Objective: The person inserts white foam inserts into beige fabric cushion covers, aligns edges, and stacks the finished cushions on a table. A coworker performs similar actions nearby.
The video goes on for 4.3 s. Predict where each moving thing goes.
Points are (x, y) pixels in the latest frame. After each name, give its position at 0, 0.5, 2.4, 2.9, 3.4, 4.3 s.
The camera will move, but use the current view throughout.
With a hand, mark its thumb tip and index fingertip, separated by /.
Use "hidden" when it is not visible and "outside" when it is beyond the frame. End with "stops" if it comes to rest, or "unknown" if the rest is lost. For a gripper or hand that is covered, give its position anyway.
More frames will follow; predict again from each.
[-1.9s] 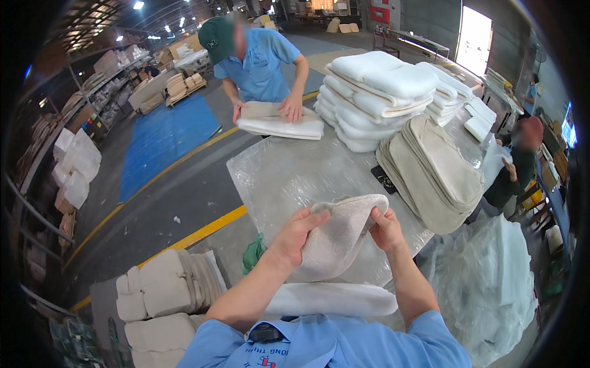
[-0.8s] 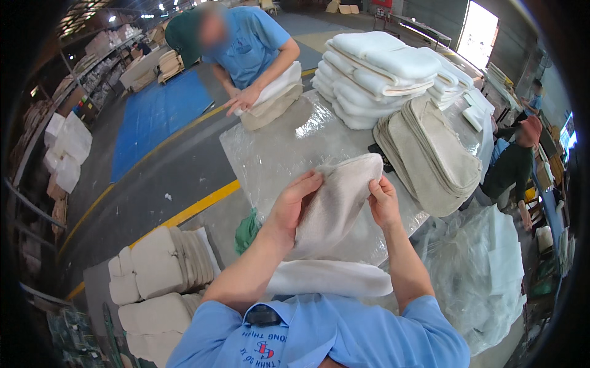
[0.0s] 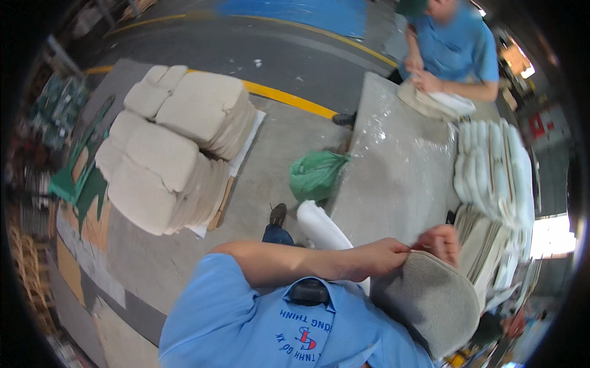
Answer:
beige fabric cushion cover: (427, 302) (411, 284) (343, 229) (339, 224) (332, 229) (352, 246)
left hand: (416, 257)/(417, 267) (374, 240)/(373, 245) (298, 200)/(303, 205) (298, 196)/(303, 200) (301, 201)/(300, 200) (311, 216)/(315, 203)
right hand: (434, 236)/(433, 237) (371, 244)/(374, 252) (320, 190)/(313, 194) (310, 185)/(304, 187) (303, 180)/(299, 181) (405, 305)/(412, 296)

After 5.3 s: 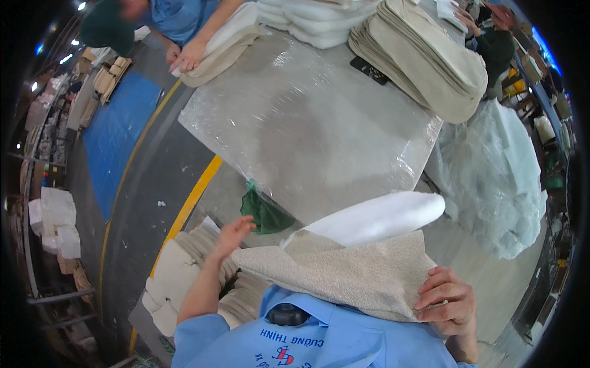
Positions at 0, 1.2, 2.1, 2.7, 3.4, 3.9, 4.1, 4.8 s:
beige fabric cushion cover: (341, 274) (355, 278) (359, 278) (358, 264) (359, 259) (373, 252) (399, 251) (376, 251)
left hand: (251, 226)/(253, 218) (314, 248)/(318, 237) (310, 239)/(304, 232) (308, 216)/(312, 216) (308, 207)/(324, 218) (401, 227)/(401, 232) (394, 211)/(403, 215) (403, 208)/(412, 217)
right hand: (418, 318)/(420, 321) (412, 322)/(411, 326) (416, 320)/(415, 323) (417, 314)/(417, 316) (413, 313)/(416, 317) (408, 307)/(408, 308) (453, 270)/(465, 239) (400, 259)/(389, 249)

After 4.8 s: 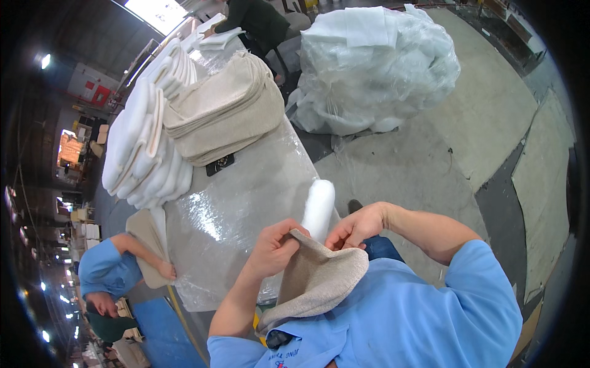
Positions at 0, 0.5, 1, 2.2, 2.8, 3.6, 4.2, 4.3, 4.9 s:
beige fabric cushion cover: (315, 280) (310, 284) (311, 286) (297, 281) (299, 275) (300, 262) (302, 245) (302, 244) (312, 240)
white foam insert: (318, 211) (318, 211) (318, 211) (318, 211) (318, 211) (318, 211) (323, 192) stops
left hand: (296, 240)/(306, 237) (325, 232)/(325, 237) (341, 253)/(335, 253) (332, 246)/(329, 251) (332, 230)/(330, 238) (324, 219)/(329, 220) (327, 200)/(327, 210) (326, 197)/(327, 207) (327, 207)/(324, 205)
right hand: (344, 258)/(329, 263) (338, 248)/(347, 244) (351, 257)/(347, 250) (338, 257)/(331, 252) (340, 246)/(337, 245) (339, 221)/(343, 218) (336, 205)/(333, 204) (336, 202)/(332, 202) (334, 206)/(331, 210)

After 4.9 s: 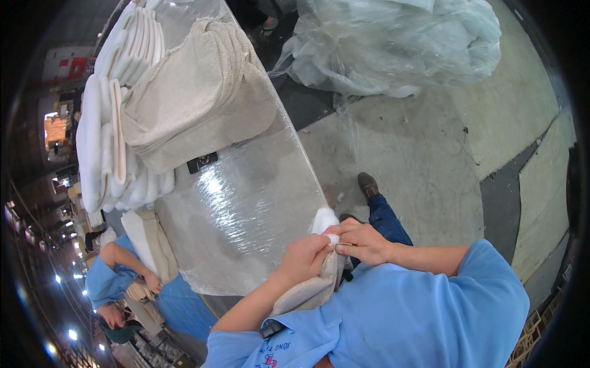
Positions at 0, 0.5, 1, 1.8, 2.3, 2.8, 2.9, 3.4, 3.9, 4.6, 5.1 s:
beige fabric cushion cover: (312, 289) (308, 285) (309, 277) (317, 270) (331, 264) (339, 264) (342, 264) (351, 261) (351, 261) (350, 264) (340, 263)
white foam insert: (325, 223) (323, 217) (321, 213) (336, 219) hidden hidden hidden hidden (343, 214) (344, 212) (344, 195)
left hand: (329, 250)/(326, 247) (330, 244)/(326, 241) (325, 226)/(326, 231) (334, 219)/(332, 226) (356, 214)/(346, 223) (350, 205)/(345, 213) (349, 204)/(346, 212) (345, 201)/(346, 210) (315, 235)/(317, 239) (312, 249)/(314, 249) (306, 314)/(308, 313)
right hand: (337, 251)/(333, 248) (337, 251)/(332, 250) (336, 231)/(330, 235) (344, 226)/(343, 233) (356, 204)/(340, 212) (350, 200)/(339, 208) (350, 199)/(340, 208) (347, 196)/(335, 208) (349, 192)/(331, 211) (341, 202)/(329, 224) (319, 171)/(324, 174)

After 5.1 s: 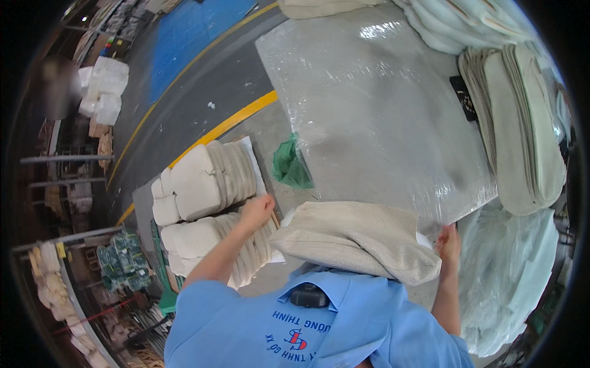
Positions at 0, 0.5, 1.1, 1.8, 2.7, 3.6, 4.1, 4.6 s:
beige fabric cushion cover: (355, 239) (372, 219) (433, 186) (395, 221) (391, 238) (390, 255) (386, 250) (406, 270)
white foam insert: (424, 241) (318, 179) (375, 207) (438, 242) (430, 244) (427, 249) (426, 250) (436, 256)
left hand: (276, 204)/(274, 203) (359, 230)/(359, 215) (443, 161)/(440, 159) (415, 223)/(410, 224) (424, 228)/(414, 234) (435, 233)/(424, 235) (432, 242)/(422, 237) (433, 255)/(436, 253)
right hand: (450, 223)/(442, 223) (369, 204)/(371, 203) (438, 183)/(431, 170) (428, 259)/(427, 248) (429, 261)/(428, 242) (401, 260)/(398, 249) (400, 244)/(393, 239) (439, 273)/(437, 269)

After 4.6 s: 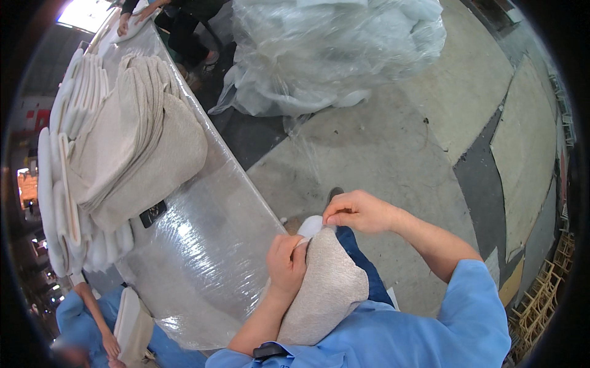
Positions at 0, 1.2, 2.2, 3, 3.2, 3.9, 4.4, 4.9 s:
beige fabric cushion cover: (324, 287) (329, 290) (314, 313) (339, 299) (341, 298) (343, 303) (344, 303) (315, 304)
white foam insert: (311, 226) (314, 227) (298, 258) (324, 243) (324, 243) (342, 246) hidden hidden
left hand: (305, 242)/(303, 239) (311, 239)/(311, 241) (292, 265)/(292, 266) (321, 246)/(318, 255) (318, 244)/(315, 253) (339, 247)/(332, 254) (337, 242)/(329, 254) (329, 246)/(320, 255)
right hand: (330, 221)/(327, 222) (325, 234)/(333, 235) (302, 257)/(308, 257) (330, 241)/(337, 242) (327, 239)/(333, 243) (346, 243)/(350, 247) (340, 242)/(346, 248) (331, 238)/(336, 246)

